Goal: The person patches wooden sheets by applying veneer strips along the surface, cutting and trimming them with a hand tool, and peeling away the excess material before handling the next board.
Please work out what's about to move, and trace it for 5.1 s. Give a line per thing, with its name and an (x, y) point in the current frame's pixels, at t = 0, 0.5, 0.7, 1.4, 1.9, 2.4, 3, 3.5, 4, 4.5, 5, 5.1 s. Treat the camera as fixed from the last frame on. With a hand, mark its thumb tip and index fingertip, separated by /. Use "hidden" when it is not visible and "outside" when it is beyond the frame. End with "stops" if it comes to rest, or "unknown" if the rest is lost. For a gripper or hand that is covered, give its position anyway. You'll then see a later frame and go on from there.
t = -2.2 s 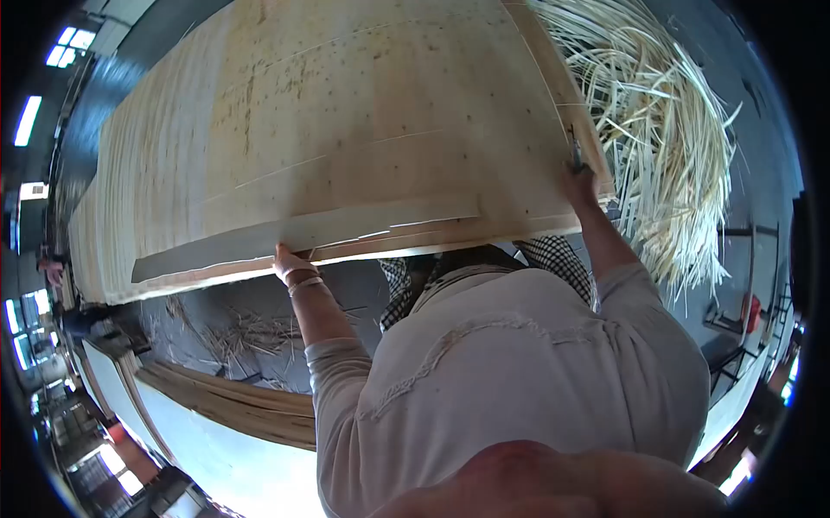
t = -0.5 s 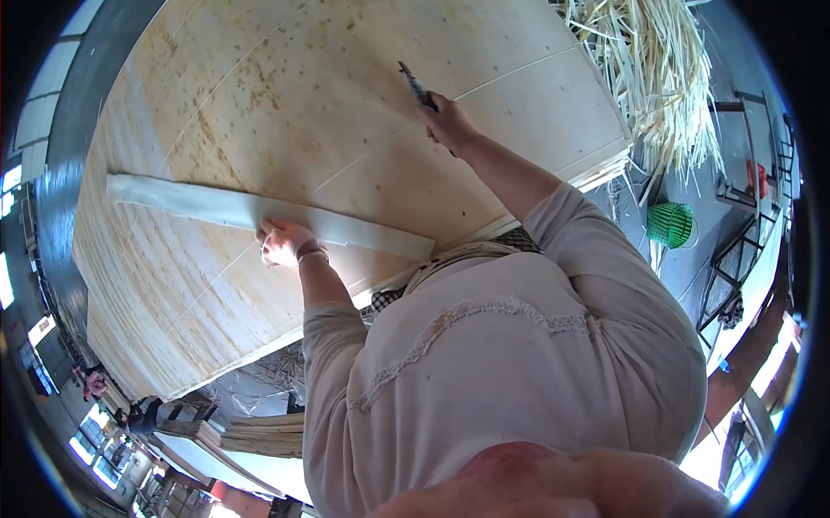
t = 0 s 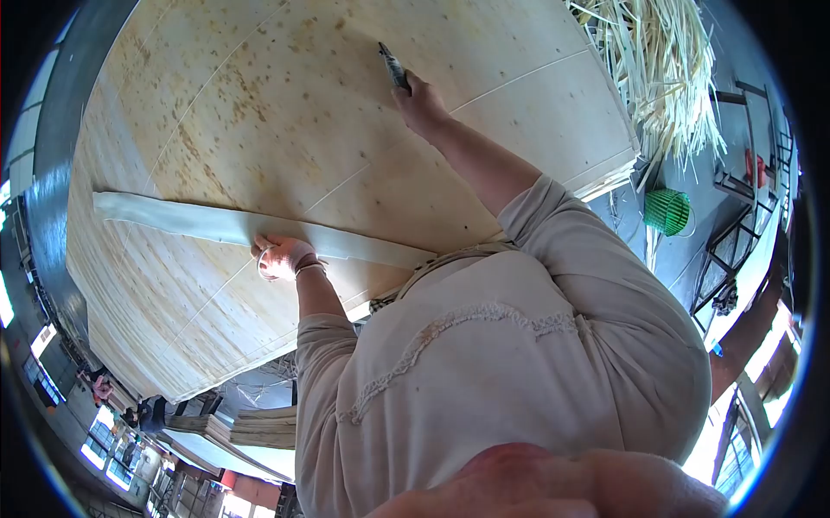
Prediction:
long pale veneer strip: (257, 231) (256, 228) (255, 230) (257, 216) (240, 248) (170, 276) (156, 256) stops
knife with taped handle: (399, 75) (470, 61) (445, 21) (405, 154) (319, 313) (254, 303) (185, 213) (170, 190) (179, 218) (205, 247) (175, 275) (174, 276)
left hand: (268, 236)/(258, 237) (267, 237)/(258, 236) (268, 237)/(259, 236) (269, 237)/(262, 242) (291, 334)/(285, 323) (218, 351)/(220, 345) (178, 325)/(172, 322) stops
right hand: (395, 89)/(397, 79) (450, 77)/(455, 77) (429, 17)/(437, 20) (400, 183)/(412, 160) (324, 332)/(322, 313) (256, 320)/(263, 303) (187, 231)/(196, 211) (170, 204)/(179, 190) (182, 230)/(191, 221) (206, 257)/(216, 251) (183, 281)/(180, 276) (180, 278)/(175, 274)

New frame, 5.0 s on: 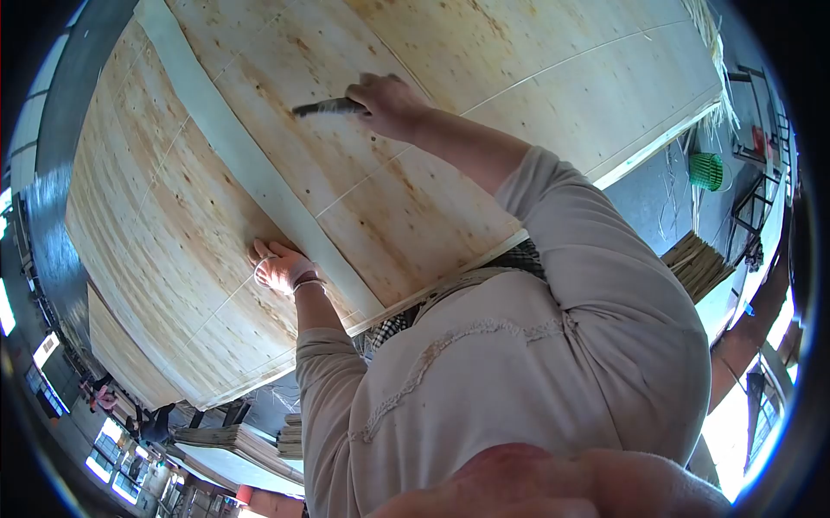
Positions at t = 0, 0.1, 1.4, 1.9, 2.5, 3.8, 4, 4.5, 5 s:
knife with taped handle: (345, 106) (338, 111) (343, 116) (369, 119) (345, 108) (424, 78) (440, 98) (397, 82) (351, 150)
right hand: (357, 119)/(355, 109) (349, 116)/(343, 105) (362, 106)/(361, 99) (380, 123)/(383, 112) (353, 108)/(356, 98) (427, 95)/(443, 90) (444, 115)/(457, 112) (405, 110)/(410, 91) (376, 165)/(368, 152)

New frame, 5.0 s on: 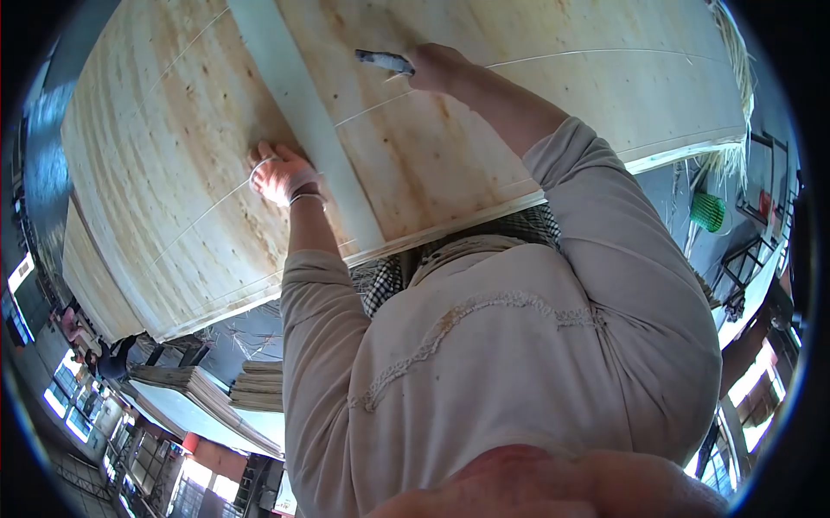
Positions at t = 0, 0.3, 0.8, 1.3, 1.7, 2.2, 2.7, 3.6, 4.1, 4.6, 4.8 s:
long pale veneer strip: (285, 80) (285, 80) (285, 80) (194, 131) (161, 200) (170, 164) (202, 156) stops
knife with taped handle: (396, 63) (435, 212) (360, 197) (224, 255) (187, 308) (170, 272) (122, 251) (110, 220) (125, 249) (140, 271) (129, 285)
short wood sliver: (394, 76) (484, 234) hidden hidden hidden hidden hidden hidden hidden hidden hidden
left hand: (280, 146)/(262, 143) (289, 186)/(275, 169) (232, 267)/(219, 257) (182, 302)/(173, 297) (163, 312)/(155, 307) (154, 310)/(146, 301) (126, 292)/(120, 285) stops
right hand: (418, 83)/(412, 71) (442, 218)/(440, 207) (358, 221)/(372, 200) (222, 265)/(228, 258) (188, 315)/(190, 309) (168, 278)/(174, 272) (123, 258)/(129, 252) (115, 228)/(119, 222) (129, 258)/(133, 252) (141, 278)/(146, 276) (130, 288)/(132, 285)

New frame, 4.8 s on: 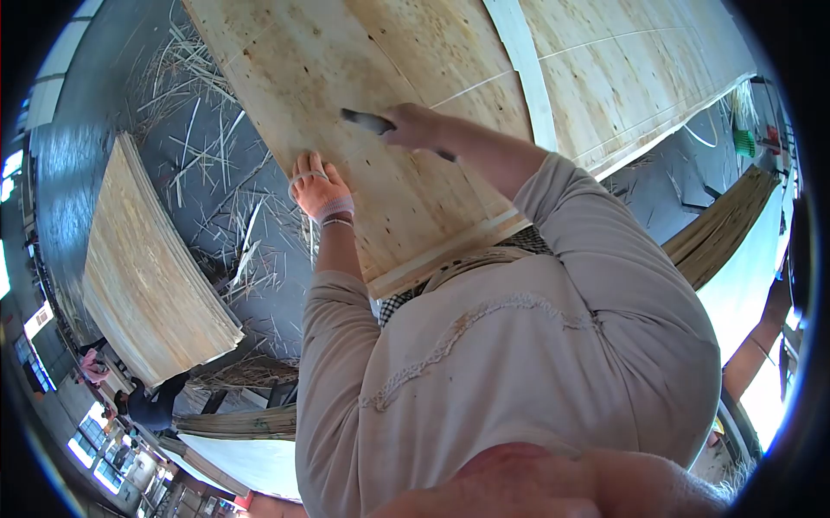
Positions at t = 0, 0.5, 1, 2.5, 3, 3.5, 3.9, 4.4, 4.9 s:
knife with taped handle: (381, 126) (337, 102) (325, 45) (302, 7) (314, 68) (357, 161) (450, 62) (543, 130) (543, 91)
left hand: (329, 165)/(316, 152) (329, 163)/(316, 149) (329, 163)/(315, 150) (327, 162)/(313, 148) (327, 162)/(313, 148) (327, 163)/(315, 151) (379, 107)/(376, 90) (432, 152)/(431, 134) (487, 169)/(487, 155)
right hand: (387, 128)/(392, 127) (348, 98)/(345, 89) (337, 41)/(332, 38) (306, 17)/(303, 15) (329, 68)/(334, 64) (367, 140)/(366, 135) (425, 62)/(447, 72) (525, 133)/(536, 142) (539, 100)/(542, 106)

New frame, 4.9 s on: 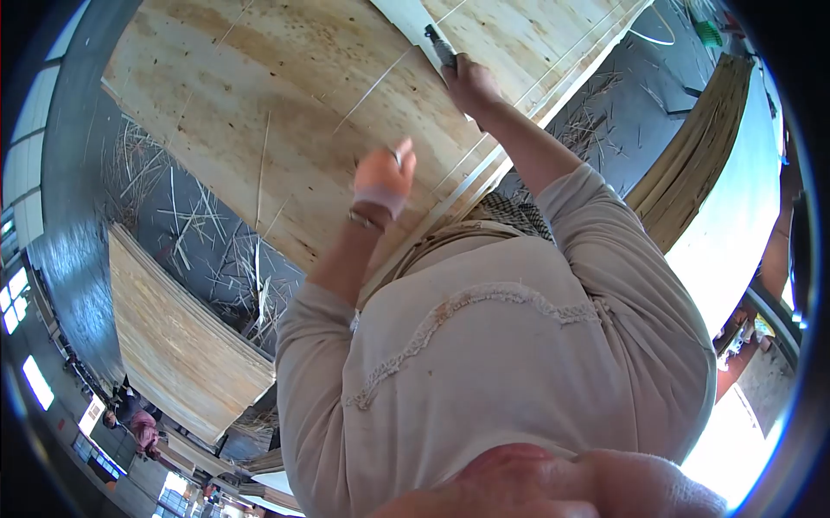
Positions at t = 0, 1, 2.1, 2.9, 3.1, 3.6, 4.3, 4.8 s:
long pale veneer strip: (407, 16) outside outside outside outside outside outside outside
knife with taped handle: (446, 54) (448, 77) outside (251, 26) (226, 58) (283, 29) outside (429, 82)
narrow veneer piece: hidden hidden (413, 84) (261, 115) (261, 115) (256, 114) (259, 224) (268, 287)
left hand: (411, 157)/(409, 143) (385, 25)/(386, 10) (410, 45)/(401, 56) (231, 95)/(232, 102) (232, 94)/(233, 101) (228, 95)/(226, 103) (330, 261)/(326, 254) (292, 318)/(295, 316)
right hand: (443, 66)/(454, 69) (451, 88)/(456, 90) outside (231, 38)/(246, 42) (203, 44)/(217, 48) (184, 73)/(196, 66) (364, 23)/(383, 23) (419, 118)/(443, 94)

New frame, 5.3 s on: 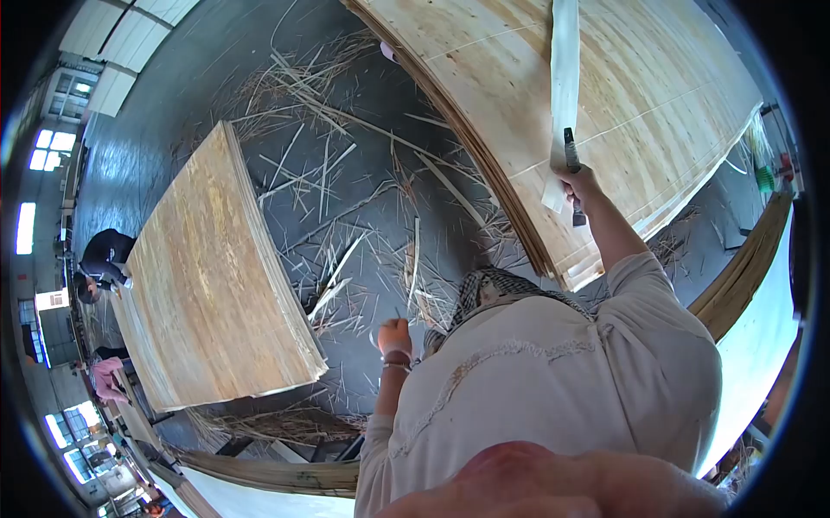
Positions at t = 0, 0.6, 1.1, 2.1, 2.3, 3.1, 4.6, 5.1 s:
long pale veneer strip: (565, 58) outside outside outside outside outside outside outside
knife with taped handle: (572, 162) (460, 48) (404, 1) outside outside outside outside outside
left hand: (403, 318)/(401, 321) (312, 245)/(310, 248) (283, 55)/(281, 62) outside outside outside outside outside
right hand: (553, 171)/(565, 177) (439, 52)/(446, 55) (389, 2)/(394, 5) outside outside outside outside outside

